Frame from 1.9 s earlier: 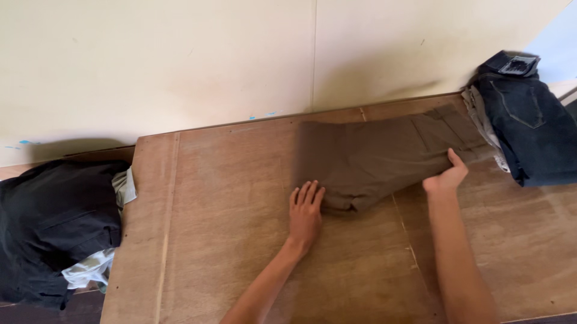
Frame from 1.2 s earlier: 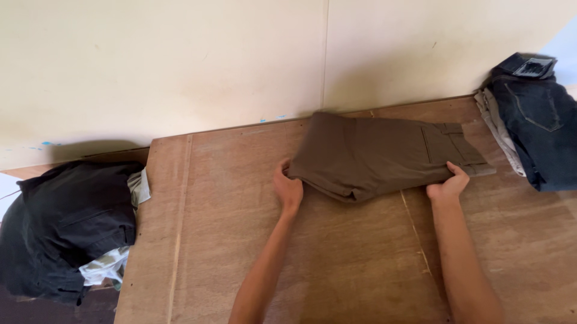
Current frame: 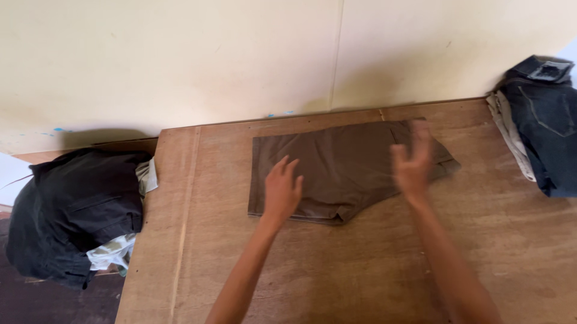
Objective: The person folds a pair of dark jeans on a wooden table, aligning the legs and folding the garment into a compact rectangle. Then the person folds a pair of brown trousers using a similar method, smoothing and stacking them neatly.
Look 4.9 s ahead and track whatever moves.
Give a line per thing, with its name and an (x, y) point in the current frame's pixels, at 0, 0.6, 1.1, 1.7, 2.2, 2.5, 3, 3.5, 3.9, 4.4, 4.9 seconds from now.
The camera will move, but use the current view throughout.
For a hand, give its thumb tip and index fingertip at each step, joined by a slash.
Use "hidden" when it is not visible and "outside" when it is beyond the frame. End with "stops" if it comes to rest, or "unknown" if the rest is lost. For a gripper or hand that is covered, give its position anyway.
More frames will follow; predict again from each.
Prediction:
left hand: (298, 179)/(293, 161) (289, 163)/(267, 145) (288, 166)/(267, 148) (305, 165)/(279, 145) (380, 161)/(370, 136) (350, 154)/(330, 130) (292, 158)/(268, 139) (307, 185)/(294, 161) (338, 221)/(343, 203) (341, 187)/(335, 174) (339, 182)/(324, 175)
right hand: (395, 150)/(420, 127) (354, 152)/(367, 128) (378, 140)/(396, 122) (381, 141)/(401, 124) (393, 139)/(402, 124) (393, 139)/(402, 124) (391, 140)/(400, 126) (391, 142)/(400, 127) (391, 140)/(401, 125) (353, 187)/(355, 176) (355, 190)/(362, 189)

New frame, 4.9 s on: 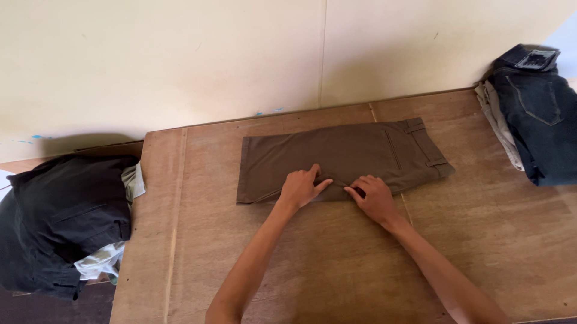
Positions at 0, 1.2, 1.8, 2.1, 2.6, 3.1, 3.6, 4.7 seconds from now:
left hand: (331, 181)/(316, 175) (257, 198)/(255, 199) (263, 194)/(258, 188) (339, 213)/(338, 189) (330, 211)/(313, 180) (285, 200)/(271, 179) stops
right hand: (346, 189)/(353, 187) (355, 182)/(362, 183) (354, 176)/(363, 180) (353, 176)/(363, 179) (354, 175)/(364, 178) (354, 177)/(364, 181) (301, 231)/(301, 196) (375, 187)/(383, 162)

